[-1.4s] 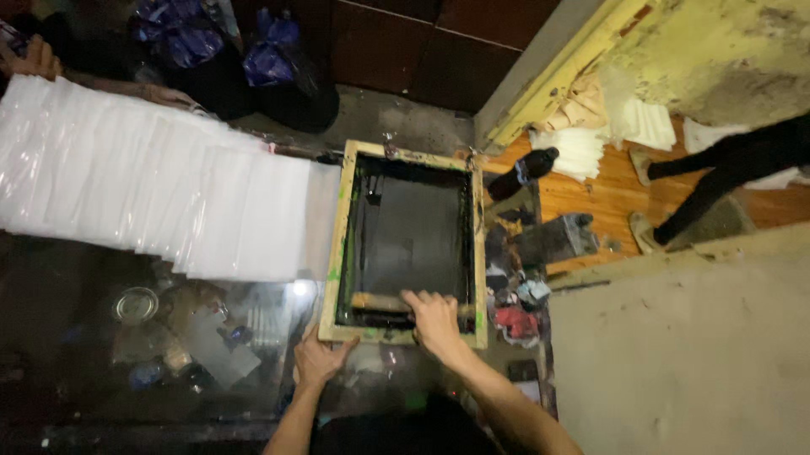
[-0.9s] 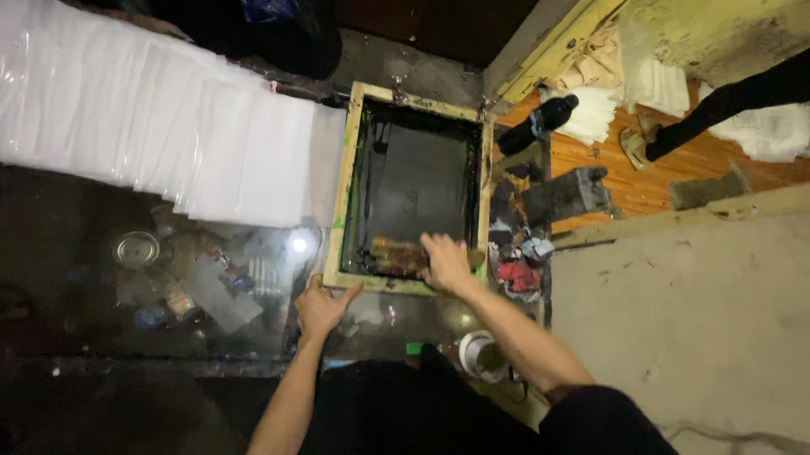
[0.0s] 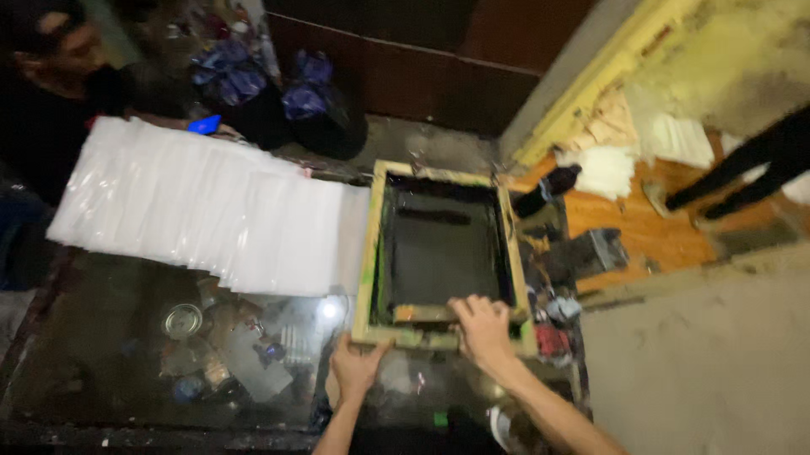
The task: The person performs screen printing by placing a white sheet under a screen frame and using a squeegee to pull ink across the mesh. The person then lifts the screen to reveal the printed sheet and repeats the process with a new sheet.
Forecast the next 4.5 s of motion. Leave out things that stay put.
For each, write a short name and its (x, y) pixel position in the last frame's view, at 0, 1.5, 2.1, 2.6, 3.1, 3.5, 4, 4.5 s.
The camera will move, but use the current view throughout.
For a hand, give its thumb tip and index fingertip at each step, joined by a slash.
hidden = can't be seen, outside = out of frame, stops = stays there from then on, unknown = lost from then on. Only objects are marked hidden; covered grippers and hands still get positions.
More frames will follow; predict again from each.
wooden screen printing frame: (445, 257) (502, 155) (508, 156) (497, 162) (489, 162) (488, 162) (447, 247) (435, 263)
wooden squeegee: (456, 315) hidden (546, 106) (538, 104) (530, 112) (528, 115) (467, 297) (445, 222)
white plastic sheet: hidden (503, 265) (369, 310) (369, 310) (369, 310) (369, 310) hidden hidden
white plastic sheet: hidden (324, 237) (324, 237) (405, 268) (434, 275) (434, 275) hidden hidden
left hand: (388, 339)/(359, 331) (378, 316)/(374, 324) (298, 309)/(269, 290) (435, 300)/(434, 286) (459, 319)/(455, 294) (458, 320)/(455, 293) (390, 340)/(370, 314) (388, 356)/(363, 355)
right hand: (461, 324)/(454, 300) (534, 106)/(560, 87) (533, 108)/(559, 83) (527, 121)/(549, 87) (521, 121)/(547, 84) (523, 123)/(546, 97) (472, 308)/(468, 285) (440, 240)/(442, 212)

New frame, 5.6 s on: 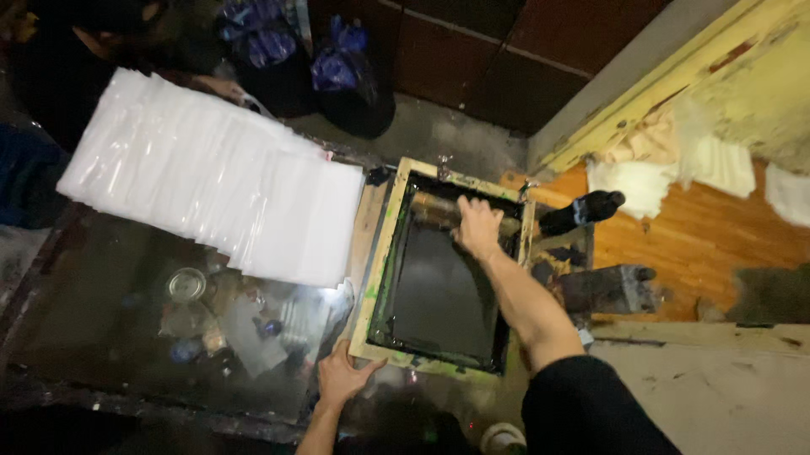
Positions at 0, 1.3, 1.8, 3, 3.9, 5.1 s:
wooden screen printing frame: (445, 268) (547, 201) (545, 206) (529, 204) (450, 278) (447, 276)
wooden squeegee: (464, 220) (610, 135) (607, 147) (595, 145) (464, 225) (466, 221)
white plastic sheet: hidden (291, 352) (250, 392) (250, 392) hidden hidden
white plastic sheet: hidden hidden (348, 267) (516, 322) hidden hidden
left hand: (382, 361)/(353, 358) (222, 371)/(218, 379) (340, 257)/(328, 231) (473, 330)/(464, 297) (388, 362)/(361, 349) (383, 356)/(351, 348)
right hand: (456, 232)/(461, 204) (593, 161)/(619, 121) (587, 171)/(615, 135) (579, 166)/(613, 130) (461, 239)/(464, 219) (459, 232)/(461, 208)

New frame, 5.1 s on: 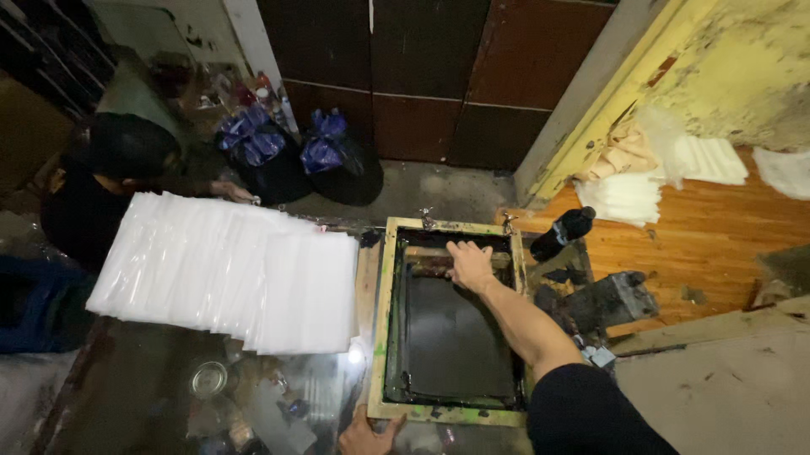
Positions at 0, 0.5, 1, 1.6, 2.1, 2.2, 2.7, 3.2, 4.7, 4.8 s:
wooden screen printing frame: (452, 318) (467, 288) (494, 234) (493, 211) (505, 208) (504, 214) (497, 211) (485, 219) (445, 308) (444, 308)
wooden squeegee: (458, 262) (516, 322) (543, 181) (537, 143) (554, 148) (545, 153) (572, 162) (547, 172) (460, 369) (463, 358)
white plastic sheet: hidden outside outside (376, 383) (214, 415) stops
white plastic sheet: hidden hidden hidden hidden (312, 293) (307, 291) (421, 324) (446, 323) hidden hidden
left hand: (403, 413)/(371, 410) (386, 340)/(377, 321) (384, 371)/(381, 382) (321, 422)/(322, 429) (315, 363)/(287, 336) (337, 326)/(315, 298) (460, 360)/(449, 334) (484, 367)/(473, 333) (400, 415)/(372, 393) (399, 416)/(371, 417)
right hand: (454, 273)/(451, 251) (529, 340)/(526, 307) (550, 214)/(555, 173) (541, 184)/(551, 146) (550, 179)/(563, 145) (545, 185)/(561, 153) (541, 179)/(562, 150) (531, 191)/(548, 152) (462, 384)/(456, 353) (455, 376)/(457, 345)

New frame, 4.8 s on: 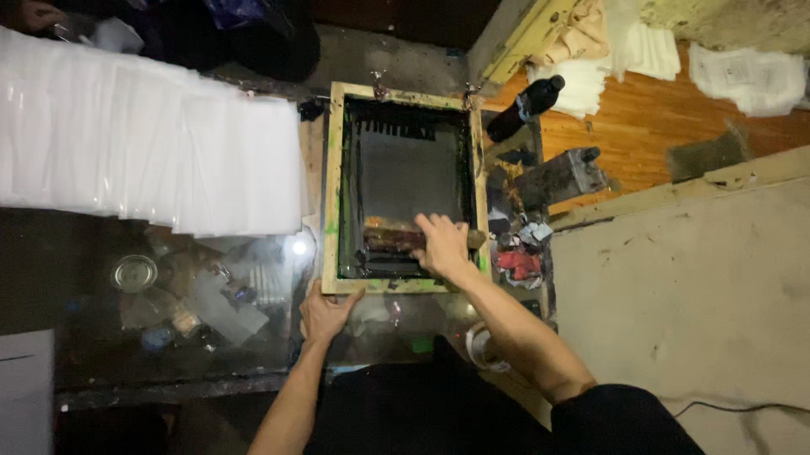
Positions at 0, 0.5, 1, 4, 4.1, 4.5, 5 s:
wooden screen printing frame: (405, 190) (406, 190) (410, 183) hidden hidden (469, 45) (433, 138)
wooden squeegee: (423, 238) (412, 180) (425, 247) hidden hidden hidden (472, 131)
white plastic sheet: hidden hidden hidden (411, 188) (409, 189) (412, 189) (417, 222)
left hand: (361, 292)/(332, 296) (356, 300)/(313, 278) (363, 284)/(333, 286) (440, 244)/(430, 214) (439, 246)/(430, 216) (440, 246)/(429, 215) (360, 242)/(336, 224)
right hand: (415, 255)/(418, 225) (408, 197)/(409, 168) (425, 254)/(420, 239) unknown

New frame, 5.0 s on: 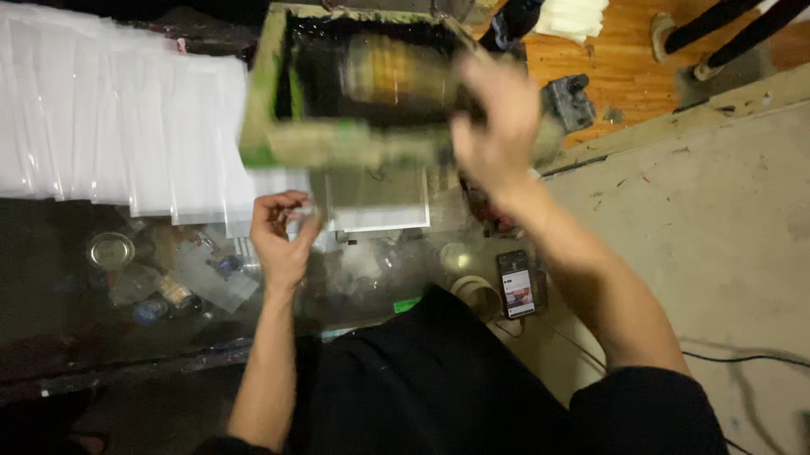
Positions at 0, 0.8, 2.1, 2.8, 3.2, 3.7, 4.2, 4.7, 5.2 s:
wooden screen printing frame: (386, 91) (372, 136) (372, 140) (395, 74) (398, 27) (412, 18) (398, 28) (396, 23) (379, 111)
wooden squeegee: (430, 78) (379, 55) (369, 101) (436, 49) outside outside outside outside (419, 143)
white plastic sheet: (377, 202) (377, 202) (377, 202) (377, 202) (343, 172) (8, 359) stops
white plastic sheet: hidden hidden hidden hidden hidden (273, 162) (365, 160) (371, 161) (111, 275)
left hand: (322, 214)/(294, 198) (330, 248)/(303, 257) (330, 260)/(288, 242) (287, 163)/(273, 141) (303, 195)/(302, 208) (309, 202)/(286, 171) (401, 208)/(386, 176) (405, 213)/(391, 179) (346, 222)/(318, 202)
right hand: (459, 110)/(461, 67) (381, 67)/(371, 46) (373, 120)/(366, 93) (468, 101)/(468, 49) (485, 1)/outside outside outside outside (434, 148)/(430, 118)

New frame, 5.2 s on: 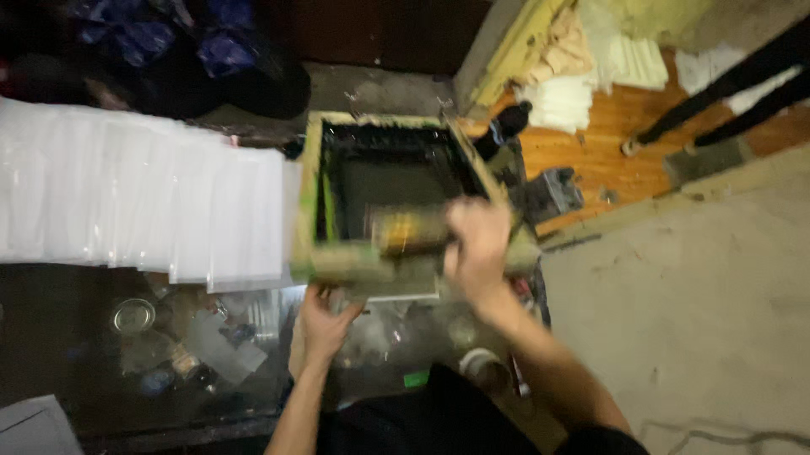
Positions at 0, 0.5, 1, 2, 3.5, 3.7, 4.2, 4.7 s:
wooden screen printing frame: (402, 202) (388, 225) (388, 223) (398, 207) (441, 114) (432, 122) (418, 126) (418, 126)
wooden squeegee: (437, 229) (395, 170) (408, 269) (440, 242) (491, 46) (488, 48) (477, 56) (478, 61)
white plastic sheet: hidden hidden hidden hidden (271, 227) (272, 213) (386, 238) (389, 239)
left hand: (368, 296)/(344, 277) (351, 326)/(329, 333) (347, 330)/(318, 335) (341, 287)/(321, 275) (277, 287)/(244, 261) (315, 247)/(312, 225) (423, 279)/(422, 254) (429, 279)/(424, 249)
right hand: (449, 233)/(446, 209) (392, 190)/(390, 163) (403, 287)/(402, 256) (449, 258)/(443, 228) (484, 74)/(499, 28) (485, 85)/(498, 39) (476, 87)/(488, 41) (477, 91)/(489, 46)

